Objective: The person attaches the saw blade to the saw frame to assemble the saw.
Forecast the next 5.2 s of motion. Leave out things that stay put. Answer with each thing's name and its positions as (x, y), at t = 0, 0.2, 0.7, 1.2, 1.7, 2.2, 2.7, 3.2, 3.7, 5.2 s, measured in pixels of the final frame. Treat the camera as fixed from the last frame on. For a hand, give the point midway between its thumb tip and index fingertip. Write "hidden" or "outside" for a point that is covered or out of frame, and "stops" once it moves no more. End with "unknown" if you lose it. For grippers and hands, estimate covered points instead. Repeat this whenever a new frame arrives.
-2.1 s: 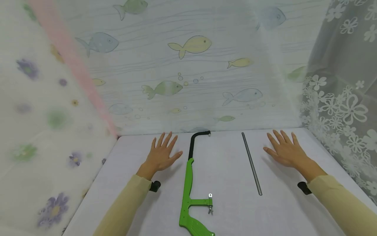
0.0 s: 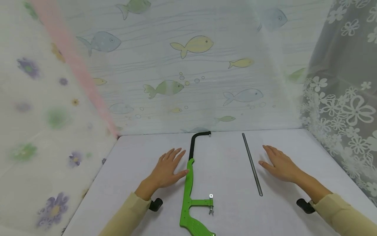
left hand: (185, 160) (186, 163) (189, 170) (194, 177) (197, 183) (200, 190) (205, 197) (205, 202) (204, 204) (205, 206)
right hand: (259, 154) (258, 156) (258, 160) (256, 162) (254, 165) (253, 167) (254, 169) stops

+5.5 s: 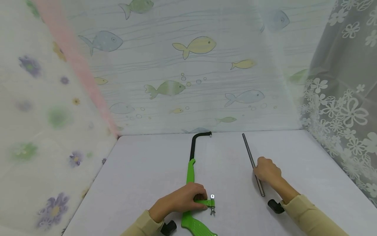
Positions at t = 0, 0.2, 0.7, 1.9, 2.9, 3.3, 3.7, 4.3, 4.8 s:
thin metal saw blade: (253, 165) (253, 165) (253, 165) (253, 164) (247, 164) (241, 164) (234, 164) (229, 165) (224, 164)
right hand: (257, 170) (256, 169) (255, 168) (253, 169) (247, 169) (242, 169) (234, 170) (229, 170) (224, 168)

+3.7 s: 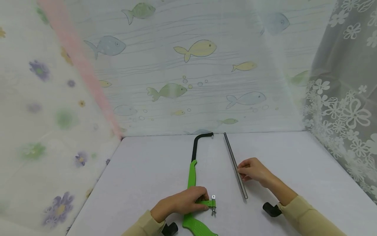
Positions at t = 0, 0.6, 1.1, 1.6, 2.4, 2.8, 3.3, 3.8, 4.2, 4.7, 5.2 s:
thin metal saw blade: (236, 165) (230, 166) (225, 165) (223, 164) (222, 165) (222, 164) (220, 165) (217, 165) (215, 165) stops
right hand: (236, 171) (230, 170) (225, 169) (223, 169) (222, 170) (221, 171) (219, 170) (216, 171) (214, 172) stops

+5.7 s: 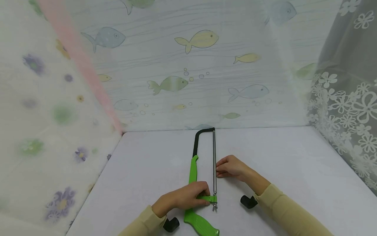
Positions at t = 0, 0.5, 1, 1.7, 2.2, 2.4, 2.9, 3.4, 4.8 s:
right hand: (214, 168) (214, 168) (215, 169) (220, 187) (216, 200) (215, 203) (215, 205) (218, 208) (214, 210)

